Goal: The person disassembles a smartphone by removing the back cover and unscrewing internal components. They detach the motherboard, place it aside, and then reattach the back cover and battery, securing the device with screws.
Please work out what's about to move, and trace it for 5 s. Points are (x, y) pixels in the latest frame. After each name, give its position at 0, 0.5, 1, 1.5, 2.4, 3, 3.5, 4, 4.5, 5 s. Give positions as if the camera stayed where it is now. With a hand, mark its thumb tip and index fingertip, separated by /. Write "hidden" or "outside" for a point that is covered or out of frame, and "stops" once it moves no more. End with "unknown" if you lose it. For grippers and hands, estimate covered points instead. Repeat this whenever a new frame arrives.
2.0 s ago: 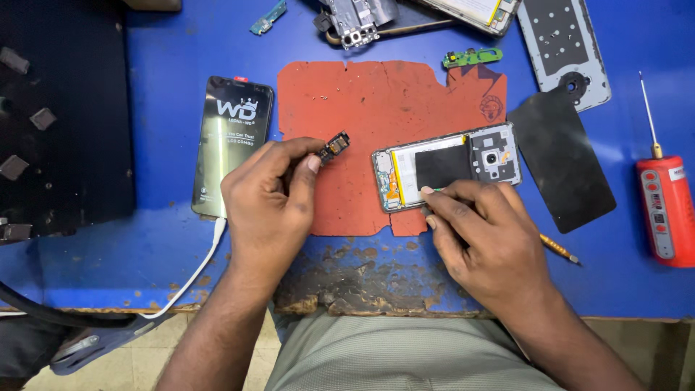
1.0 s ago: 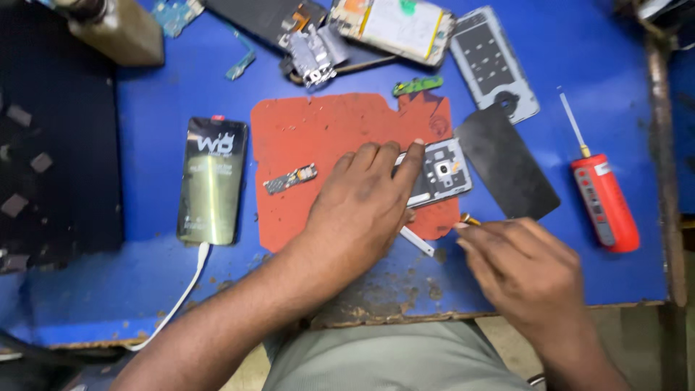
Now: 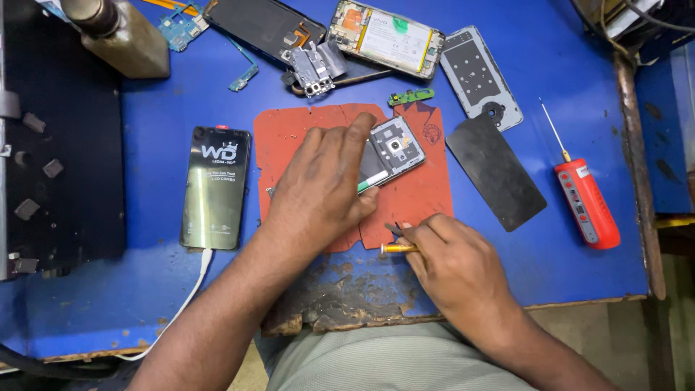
opened smartphone with exposed camera and battery: (364, 163) (370, 199) (359, 206) (362, 211) stops
small black and silver circuit board: (273, 191) (273, 191) (273, 191) (273, 191) (273, 191) (273, 191) (301, 176) (304, 175) (369, 136) (364, 125)
orange precision screwdriver: (406, 249) (495, 198) (450, 154) (415, 177) (389, 174) (393, 175) (391, 177) hidden hidden hidden
metal tweezers: (395, 230) hidden hidden hidden hidden hidden hidden (479, 190) stops
left hand: (370, 195)/(367, 114) (369, 231)/(380, 163) (350, 245)/(367, 193) (358, 238)/(360, 194) (360, 228)/(363, 211) (276, 176)/(276, 163) (292, 182)/(284, 171) (290, 181)/(294, 164) (359, 130)/(360, 125) (360, 165)/(367, 157)
right hand: (404, 251)/(408, 236) (487, 199)/(488, 178) (434, 170)/(464, 133) (407, 186)/(416, 149) (398, 175)/(379, 160) (400, 170)/(384, 157) (392, 176)/(381, 157) (398, 189)/(365, 174) (401, 176)/(377, 156) (399, 176)/(378, 159)

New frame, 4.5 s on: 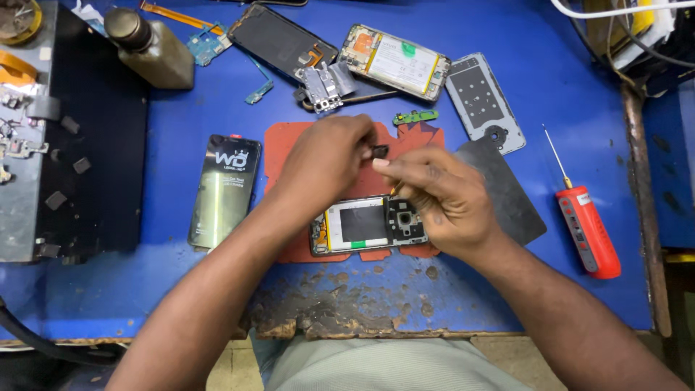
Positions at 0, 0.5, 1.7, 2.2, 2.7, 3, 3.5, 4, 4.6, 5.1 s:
orange precision screwdriver: hidden hidden (410, 196) (401, 190) (402, 196) (397, 205) hidden hidden (395, 217) (398, 215)
left hand: (366, 146)/(368, 141) (365, 179)/(372, 171) (381, 209)/(385, 199) (374, 213)/(374, 202) (385, 215)/(387, 202) (374, 212)/(375, 201) (357, 207)/(369, 197) (365, 203)/(369, 196) (369, 207)/(369, 200) (368, 211)/(381, 204)
right hand: (403, 191)/(380, 170) (402, 191)/(380, 173) (423, 193)/(422, 165) (415, 188)/(410, 166) (418, 194)/(421, 171) (410, 207)/(402, 184) (407, 239)/(374, 230) (411, 224)/(379, 216) (410, 222)/(385, 205) (404, 218)/(381, 202)

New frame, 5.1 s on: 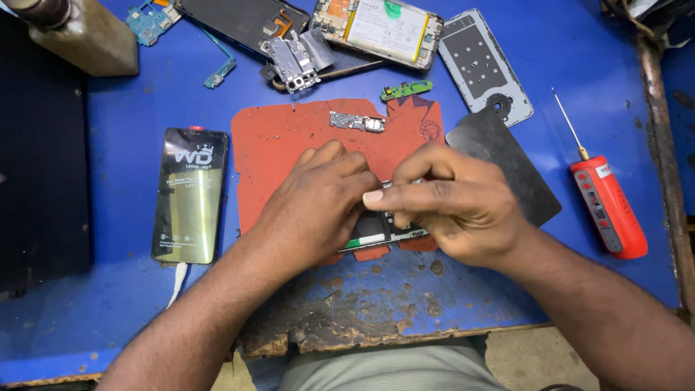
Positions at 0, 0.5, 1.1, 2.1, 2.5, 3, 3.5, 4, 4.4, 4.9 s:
orange precision screwdriver: (394, 207) (398, 206) hidden hidden hidden hidden hidden (406, 227) (406, 227) (416, 221)
left hand: (360, 202)/(373, 194) (379, 219)/(379, 201) (363, 209)/(371, 200) (353, 210)/(369, 202) (365, 213)/(379, 203) (375, 220)/(382, 211) (375, 235)/(375, 220) (383, 237)/(388, 214) (376, 226)/(384, 218) (387, 238)/(390, 216)
right hand: (401, 208)/(373, 194) (413, 201)/(399, 176) (404, 215)/(382, 202) (419, 249)/(387, 254) (429, 240)/(385, 239) (422, 225)/(391, 231) (433, 238)/(387, 236) (426, 228)/(416, 207) (423, 224)/(413, 202) (436, 221)/(435, 195)

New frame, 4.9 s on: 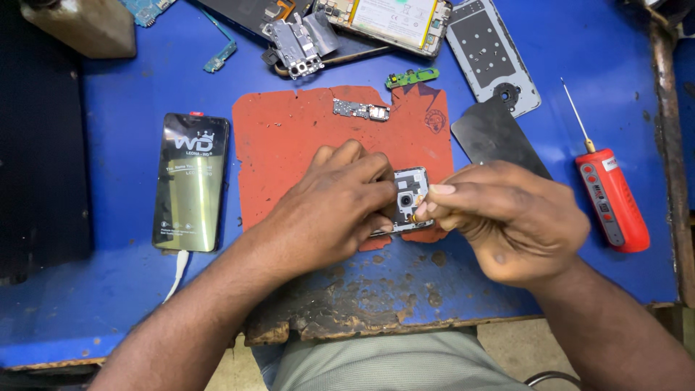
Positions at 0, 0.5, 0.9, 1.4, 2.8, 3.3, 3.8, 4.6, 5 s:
orange precision screwdriver: (419, 212) hidden hidden hidden hidden hidden (434, 205) (430, 189) (424, 191)
left hand: (388, 228)/(392, 206) (374, 217)/(388, 206) (372, 215)/(384, 205) (373, 213)/(385, 204) (374, 217)/(393, 209) (383, 216)/(394, 208) (404, 221)/(402, 210) (388, 178)/(376, 175) (388, 176)/(363, 180)
right hand: (440, 212)/(440, 187) (447, 207)/(432, 187) (443, 210)/(428, 201) (460, 239)/(452, 226) (469, 218)/(436, 208) (456, 218)/(444, 200) (465, 196)/(476, 173) (451, 174)/(446, 151) (426, 205)/(400, 207)

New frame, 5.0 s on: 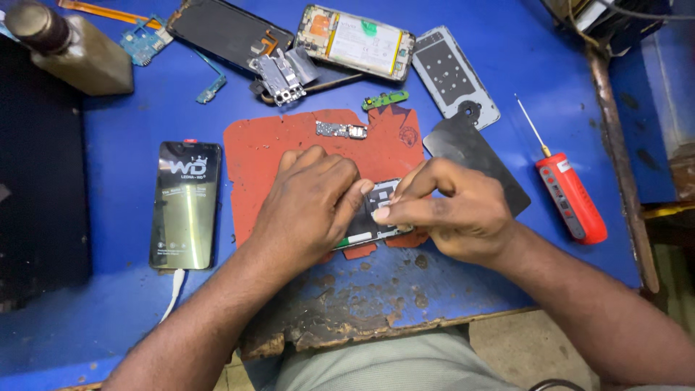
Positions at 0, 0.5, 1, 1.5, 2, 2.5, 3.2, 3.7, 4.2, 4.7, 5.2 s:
orange precision screwdriver: (402, 199) (395, 201) (389, 204) (398, 196) (398, 199) (403, 197) (411, 190) hidden hidden hidden (407, 192)
left hand: (369, 188)/(346, 193) (368, 190)/(352, 191) (360, 203)/(359, 194) (353, 208)/(361, 201) (358, 214)/(359, 208) (374, 215)/(363, 207) (362, 215)/(359, 211) stops
right hand: (405, 212)/(380, 214) (411, 204)/(380, 199) (414, 193)/(387, 181) (412, 198)/(386, 177) (418, 196)/(387, 177) (414, 190)/(401, 165) (420, 178)/(404, 157) (423, 192)/(397, 188) (424, 183)/(400, 174) (421, 181)/(399, 166) (411, 192)/(396, 169)

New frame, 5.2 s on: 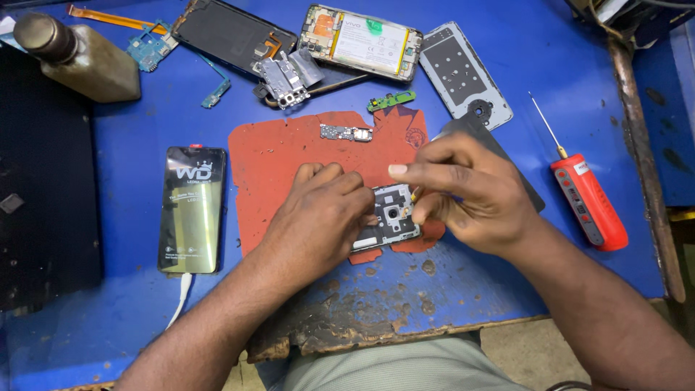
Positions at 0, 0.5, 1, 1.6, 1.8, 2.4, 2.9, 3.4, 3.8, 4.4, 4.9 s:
orange precision screwdriver: (414, 197) (404, 200) (415, 174) (409, 179) (407, 180) (406, 178) (410, 175) (413, 174) (424, 171) (409, 195) (401, 203)
left hand: (369, 220)/(366, 211) (384, 222)/(375, 210) (360, 209)/(365, 204) (357, 211)/(362, 207) (358, 211)/(360, 206) (357, 212)/(362, 208) (356, 213)/(362, 209) (353, 214)/(362, 211) (373, 213)/(361, 203) (368, 212)/(361, 205) (364, 214)/(359, 206)
right hand: (418, 195)/(402, 173) (419, 195)/(420, 174) (421, 164)/(414, 135) (420, 185)/(399, 178) (412, 177)/(395, 168) (423, 169)/(397, 156) (421, 173)/(399, 154) (417, 175)/(402, 152) (426, 167)/(420, 140) (417, 185)/(403, 162) (422, 202)/(388, 186)

